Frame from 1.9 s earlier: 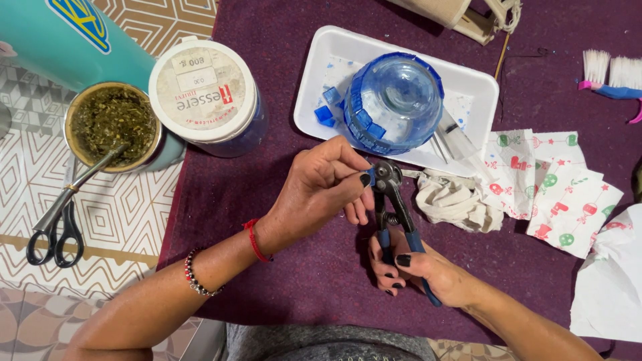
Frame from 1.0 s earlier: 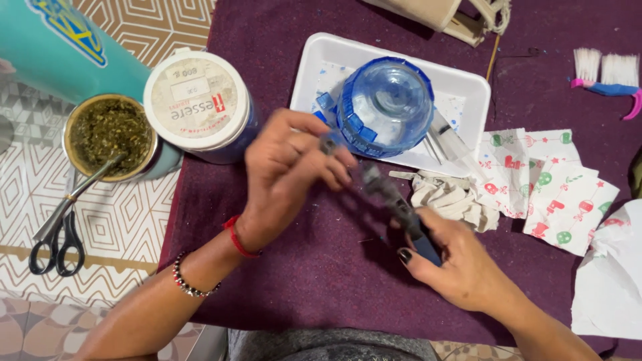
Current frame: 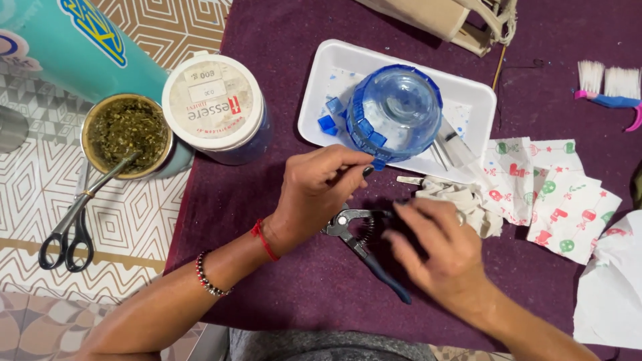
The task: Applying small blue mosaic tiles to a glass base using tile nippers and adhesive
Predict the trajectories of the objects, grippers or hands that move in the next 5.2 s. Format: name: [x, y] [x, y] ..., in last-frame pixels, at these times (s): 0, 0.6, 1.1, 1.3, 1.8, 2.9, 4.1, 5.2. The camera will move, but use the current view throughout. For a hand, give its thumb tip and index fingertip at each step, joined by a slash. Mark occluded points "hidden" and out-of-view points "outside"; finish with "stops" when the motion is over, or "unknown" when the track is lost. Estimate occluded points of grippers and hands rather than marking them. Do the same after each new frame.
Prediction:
small blue mosaic tile: [378, 164] [385, 156] [390, 145] [388, 145] [390, 144] hidden [389, 172] [370, 153]
clear plastic glue syringe: [455, 146] [455, 146] hidden hidden hidden [458, 139] [595, 121] [397, 196]
left hand: [364, 165]/[369, 163] [367, 168]/[363, 164] [361, 168]/[369, 154] [359, 168]/[368, 156] [359, 169]/[372, 160] [352, 165]/[364, 159] [369, 177]/[381, 175] [353, 157]/[366, 158]
right hand: [390, 233]/[404, 203] [407, 162]/[405, 159] [403, 142]/[405, 140] [400, 142]/[404, 138] [398, 144]/[401, 139] [473, 137]/[459, 130] [585, 122]/[590, 108] [393, 257]/[382, 235]

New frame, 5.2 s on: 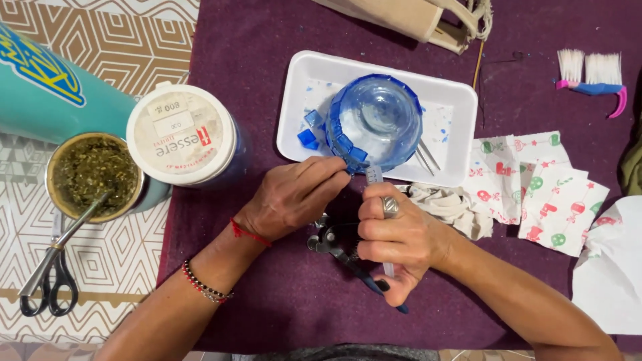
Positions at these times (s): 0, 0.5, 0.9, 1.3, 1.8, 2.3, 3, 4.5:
small blue mosaic tile: [350, 171] [352, 171] [352, 171] [352, 170] [371, 195] [367, 194] [367, 201] [368, 188]
clear plastic glue syringe: [380, 216] [382, 217] [384, 216] [385, 216] [415, 250] [410, 233] [434, 198] [421, 221]
left hand: [333, 178]/[347, 177] [333, 179]/[348, 176] [331, 179]/[348, 176] [330, 182]/[349, 176] [346, 205]/[363, 196] [354, 202]/[368, 207] [348, 202]/[366, 203] [357, 194]/[353, 186]
right hand: [380, 281]/[369, 255] [384, 289]/[370, 258] [383, 283]/[370, 257] [386, 288]/[369, 256] [380, 219]/[384, 209] [372, 201]/[373, 199] [498, 237]/[452, 212] [381, 190]/[378, 187]

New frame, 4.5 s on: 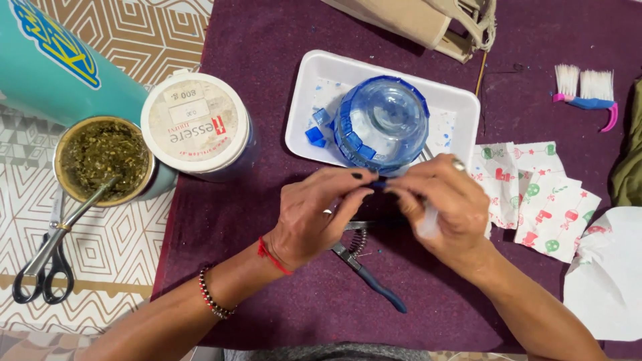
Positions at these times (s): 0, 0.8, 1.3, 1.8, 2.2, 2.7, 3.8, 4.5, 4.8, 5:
small blue mosaic tile: [379, 183] [379, 160] [379, 157] [379, 157] [378, 158] [383, 157] [384, 158] [378, 158] [379, 154] [389, 155]
clear plastic glue syringe: [429, 217] [420, 194] [422, 192] [418, 192] [418, 191] [451, 181] [423, 193] [471, 133] [474, 130] [497, 136]
glass base with blue mosaic: [382, 123] [382, 123] [382, 123] [382, 123] [382, 123] [382, 123] [382, 123] [382, 125] [385, 123] [407, 132]
left hand: [367, 189]/[366, 179] [350, 186]/[362, 197] [351, 186]/[364, 193] [356, 189]/[364, 193] [364, 196]/[367, 194] [365, 198]/[368, 193] [371, 201]/[372, 195] [388, 175]/[345, 96] [393, 175]/[347, 85] [394, 186]/[377, 62]
right hand: [391, 186]/[388, 183] [389, 158]/[391, 156] [391, 155]/[390, 156] [390, 155]/[387, 156] [387, 157]/[388, 157] [415, 149]/[411, 143] [393, 161]/[389, 157] [453, 153]/[417, 114] [456, 144]/[432, 111] [478, 153]/[445, 133]

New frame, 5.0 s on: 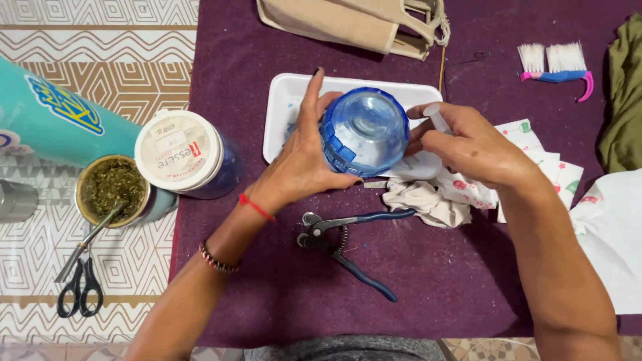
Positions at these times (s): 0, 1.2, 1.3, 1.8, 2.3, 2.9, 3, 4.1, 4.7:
blue-handled tile nippers: [341, 239] [341, 239] [341, 239] [341, 239] [346, 239] [401, 176] [402, 171] [350, 250] [338, 252]
small blue mosaic tile: [347, 153] [333, 144] stops
clear plastic glue syringe: [440, 122] [431, 131] [427, 140] [419, 154] stops
small blue mosaic tile: [289, 146] [289, 146] [289, 146] [296, 141] [304, 136] [295, 131] [294, 131] [320, 147] [325, 149]
left hand: [362, 182]/[317, 76] [266, 150]/[279, 105] [265, 145]/[279, 106] [285, 152]/[294, 143] [298, 139]/[296, 123] [295, 136]/[295, 123] [301, 139]/[294, 122] [317, 152]/[307, 127] [317, 152]/[319, 149]
right hand: [427, 140]/[399, 127] [431, 150]/[417, 124] [428, 153]/[418, 133] [376, 212]/[378, 195] [375, 291]/[359, 206] [394, 224]/[372, 194] [401, 222]/[374, 191] [374, 271]/[350, 216] [348, 292]/[340, 210]

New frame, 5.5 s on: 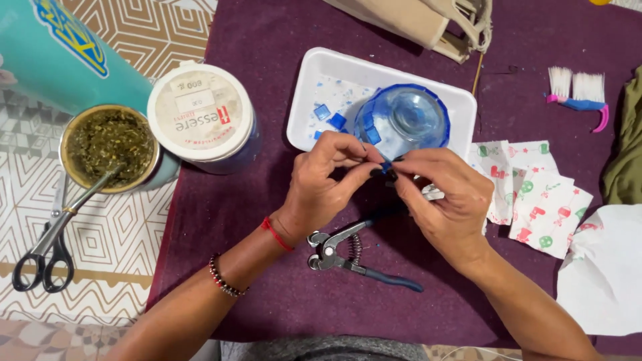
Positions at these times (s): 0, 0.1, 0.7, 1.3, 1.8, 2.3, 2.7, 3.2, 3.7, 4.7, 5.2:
small blue mosaic tile: [386, 166] [385, 166] [379, 149] [384, 150] [383, 147] [383, 147] [383, 148] [389, 152] [386, 153] [381, 147] [381, 146]
left hand: [375, 165]/[361, 153] [375, 163]/[362, 151] [355, 154]/[357, 141] [360, 153]/[361, 147] [363, 158]/[371, 154] [360, 159]/[368, 159] [357, 158]/[371, 160] [361, 160]/[371, 163] [362, 162]/[373, 166] [367, 171]/[374, 173] [370, 174]/[375, 176]
right hand: [394, 171]/[395, 164] [394, 167]/[395, 162] [392, 149]/[392, 147] [397, 155]/[397, 146] [392, 153]/[395, 141] [392, 153]/[397, 140] [392, 152]/[397, 140] [397, 156]/[398, 137] [402, 149]/[400, 141] [389, 154]/[393, 144] [396, 152]/[395, 144]

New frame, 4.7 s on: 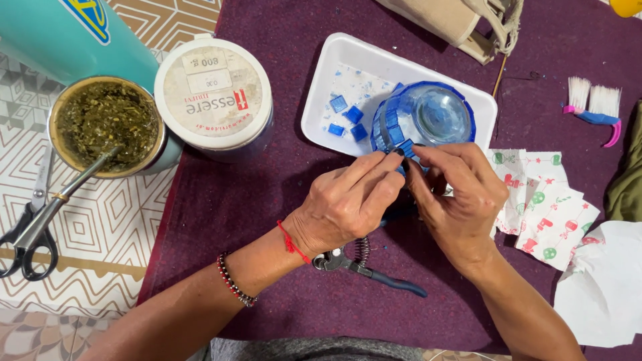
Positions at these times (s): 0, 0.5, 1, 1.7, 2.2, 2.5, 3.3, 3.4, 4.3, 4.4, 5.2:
blue-handled tile nippers: [359, 252] [359, 252] [359, 252] [359, 252] [359, 252] [359, 252] [363, 244] [373, 239] [407, 181] [405, 180] [401, 179]
small blue mosaic tile: [405, 148] [406, 147] [409, 148] [406, 149] [413, 169] [411, 170] [365, 114] [362, 111] [380, 131] [376, 131] [373, 132]
left hand: [392, 174]/[398, 176] [396, 178]/[398, 180] [397, 179]/[400, 181] [396, 179]/[399, 181] [404, 172]/[410, 155] [397, 169]/[399, 162] [365, 119]/[360, 112] [366, 119]/[366, 102] [375, 137]/[381, 119] [374, 140]/[379, 120] [366, 142]/[374, 123]
right hand: [411, 155]/[416, 146] [418, 154]/[419, 145] [416, 156]/[421, 142] [416, 157]/[419, 142] [418, 173]/[427, 167] [421, 189]/[423, 170] [390, 275]/[401, 226] [408, 274]/[412, 228] [412, 238]/[392, 223] [410, 238]/[391, 225] [406, 237]/[401, 233]

